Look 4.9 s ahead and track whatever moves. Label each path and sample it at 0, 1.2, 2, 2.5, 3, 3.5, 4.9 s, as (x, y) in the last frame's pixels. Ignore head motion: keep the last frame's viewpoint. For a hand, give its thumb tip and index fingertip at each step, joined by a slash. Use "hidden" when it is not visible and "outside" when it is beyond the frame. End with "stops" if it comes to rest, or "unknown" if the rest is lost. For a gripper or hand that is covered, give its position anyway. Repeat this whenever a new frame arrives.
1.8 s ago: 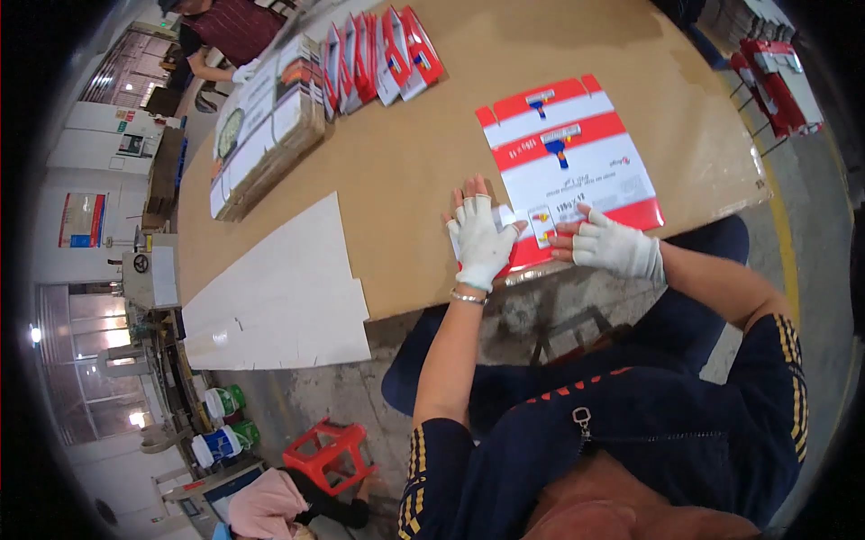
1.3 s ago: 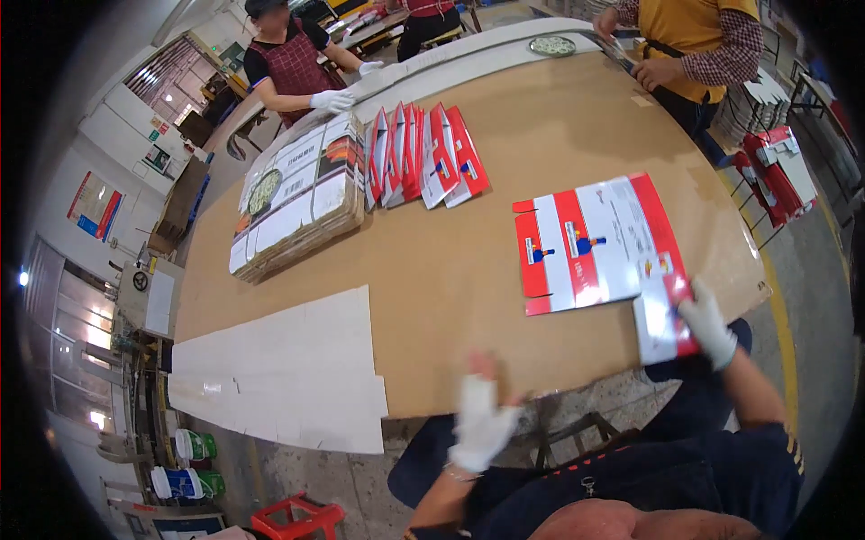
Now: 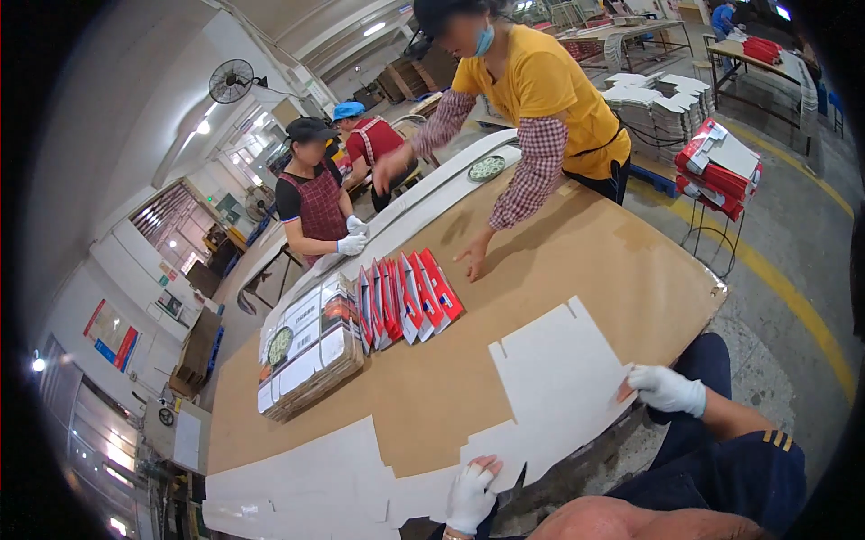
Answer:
red and white printed carton: (547, 398) (615, 379) (564, 370) (578, 343) (564, 369) (568, 372) (574, 369)
left hand: (495, 482)/(499, 464) (618, 436)/(606, 391) (510, 491)/(513, 472) (517, 458)/(513, 456) (548, 465)/(511, 433) (484, 494)/(480, 476) (529, 458)/(513, 424)
right hand: (641, 394)/(624, 399) (630, 402)/(631, 386) (636, 372)/(624, 355) (642, 371)/(628, 346) (568, 461)/(542, 431) (572, 459)/(547, 430) unknown

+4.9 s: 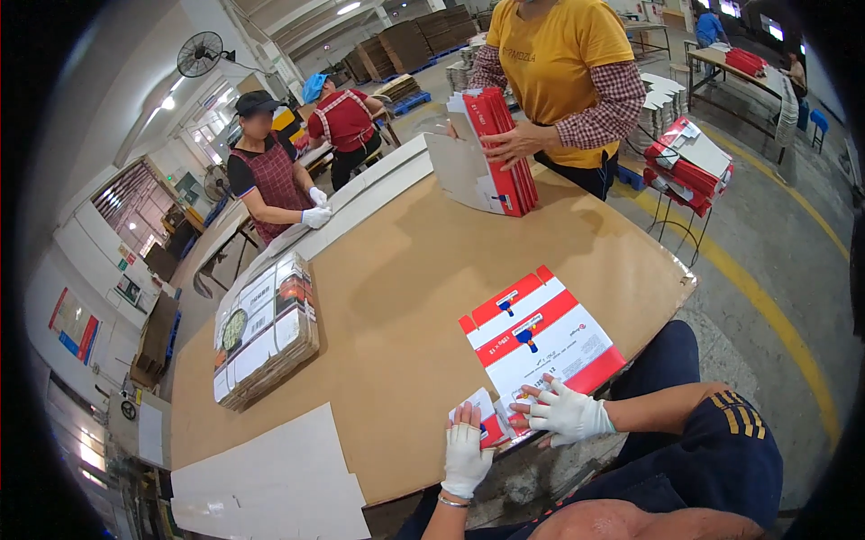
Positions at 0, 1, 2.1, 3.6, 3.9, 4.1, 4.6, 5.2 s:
red and white printed carton: (541, 354) (528, 353) (529, 348) (333, 308) stops
red and white printed carton: (270, 483) (270, 483) (270, 483) (278, 477) (439, 430) (491, 397) (546, 379) (541, 366)
left hand: (496, 445)/(478, 410) (513, 445)/(501, 409) (509, 408)/(475, 387) (342, 517)/(338, 514) (482, 513)/(476, 485) (463, 498)/(454, 465) (487, 435)/(478, 427) (542, 409)/(528, 385)

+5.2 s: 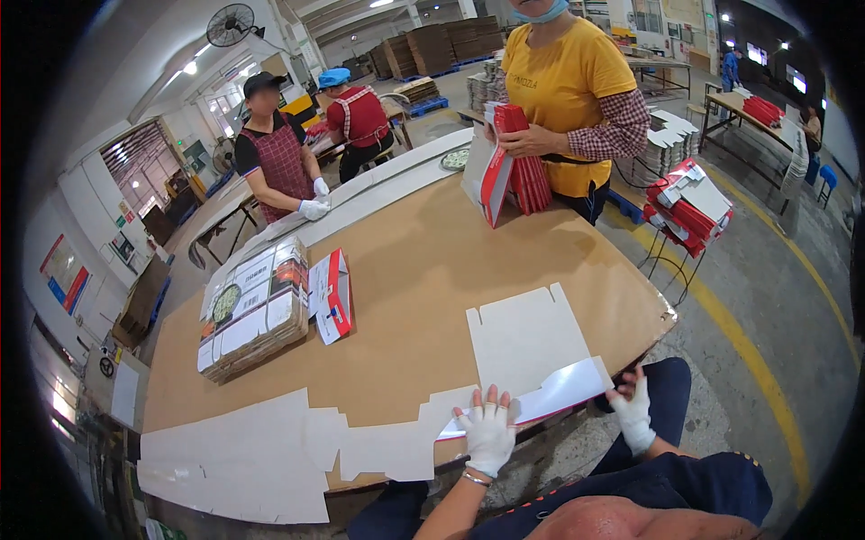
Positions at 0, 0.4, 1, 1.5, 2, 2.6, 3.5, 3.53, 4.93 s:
red and white printed carton: (520, 378) (579, 356) (501, 361) (504, 356) (503, 362) (510, 363) (514, 353) (516, 354) (513, 364)
left hand: (516, 420)/(505, 395) (560, 434)/(548, 390) (482, 470)/(468, 439) (449, 456)/(449, 449) (474, 440)/(451, 416) (434, 479)/(427, 453) (421, 443)/(414, 434) (429, 438)/(415, 425) (468, 393)/(437, 372)
right hand: (602, 396)/(628, 367) (581, 396)/(577, 390) (566, 382)/(549, 370) (577, 375)/(558, 358) (557, 409)/(540, 378) (519, 444)/(499, 413) (525, 445)/(501, 428) (529, 432)/(503, 421) (531, 446)/(522, 434)

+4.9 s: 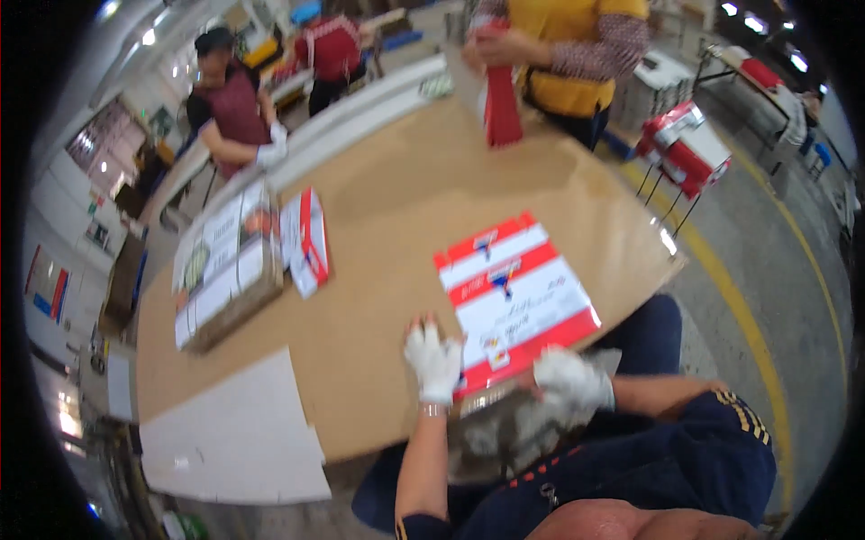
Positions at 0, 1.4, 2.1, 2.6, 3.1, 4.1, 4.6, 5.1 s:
red and white printed carton: (516, 305) (315, 238) (315, 238) hidden hidden hidden hidden hidden
red and white printed carton: (236, 439) (329, 378) (543, 318) (552, 308) (547, 305) (554, 304) (550, 288) (563, 286)
left hand: (466, 339)/(430, 316) (390, 451)/(380, 441) (479, 394)/(476, 374) (506, 393)/(497, 355) (502, 368)/(499, 361) (519, 383)/(512, 347) (544, 356)/(534, 346) (566, 354)/(553, 314)
right hand: (539, 397)/(529, 384) (415, 426)/(374, 411) (673, 309)/(667, 294) unknown

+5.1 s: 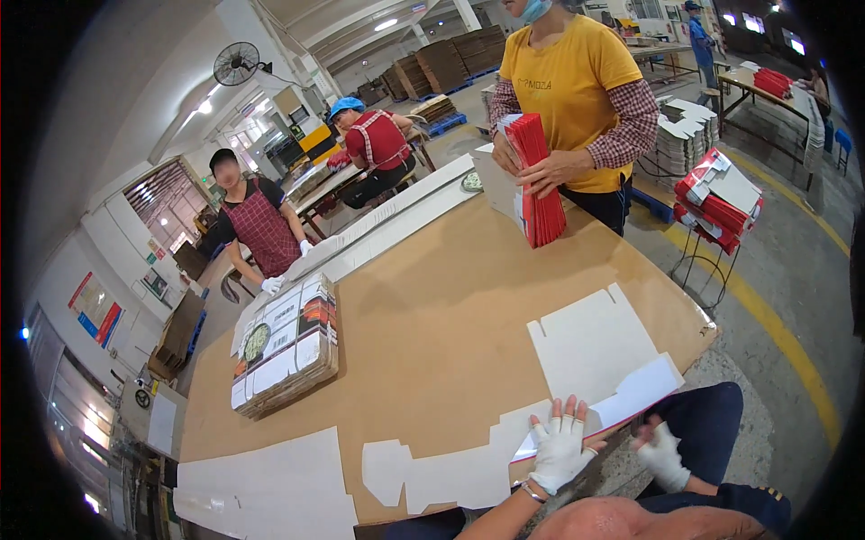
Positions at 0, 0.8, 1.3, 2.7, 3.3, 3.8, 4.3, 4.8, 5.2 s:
red and white printed carton: (584, 378) (546, 365) (538, 390) (567, 348) (545, 388) stops
left hand: (594, 438)/(579, 403) (603, 456)/(592, 421) (604, 466)/(584, 435) (489, 467)/(479, 465) (499, 508)/(473, 476) (449, 496)/(416, 485) (470, 473)/(450, 456) (516, 474)/(498, 442) (513, 475)/(496, 444)
right hand: (633, 443)/(651, 413) (604, 410)/(594, 390) (603, 413)/(586, 397) (617, 385)/(602, 361) (550, 477)/(529, 444) unknown

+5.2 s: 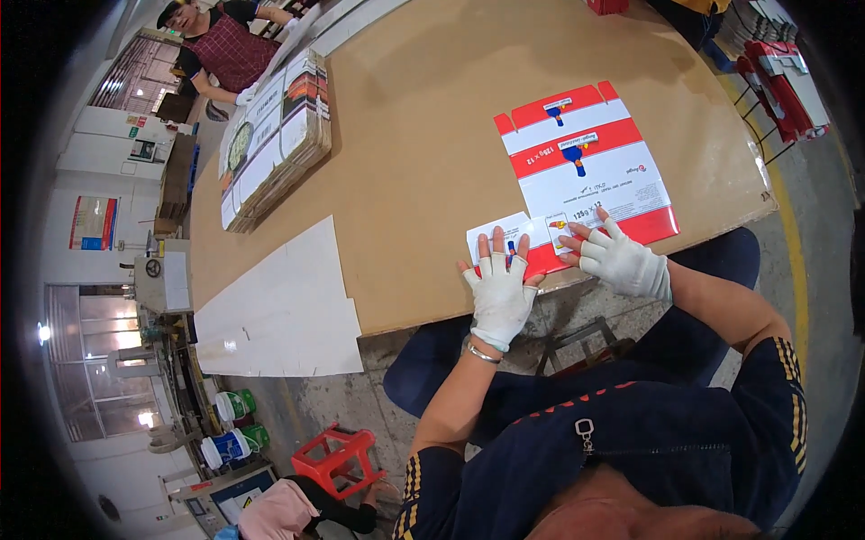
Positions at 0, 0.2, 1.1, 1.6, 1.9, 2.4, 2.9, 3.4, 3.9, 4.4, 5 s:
left hand: (538, 278)/(524, 236) (539, 278)/(521, 237) (537, 254)/(512, 220) (529, 205)/(501, 185) (525, 206)/(497, 188) (527, 206)/(501, 188) (526, 207)/(503, 188) (525, 207)/(503, 188) (551, 264)/(524, 210) (550, 266)/(525, 221) (547, 255)/(525, 222)
right hand: (592, 272)/(565, 253) (591, 275)/(565, 252) (574, 259)/(562, 239) (615, 74)/(611, 57) (592, 171)/(591, 128) (603, 193)/(602, 162) (552, 242)/(547, 206) (626, 209)/(627, 173) (635, 195)/(636, 165) (576, 221)/(563, 192) (675, 208)/(675, 177)

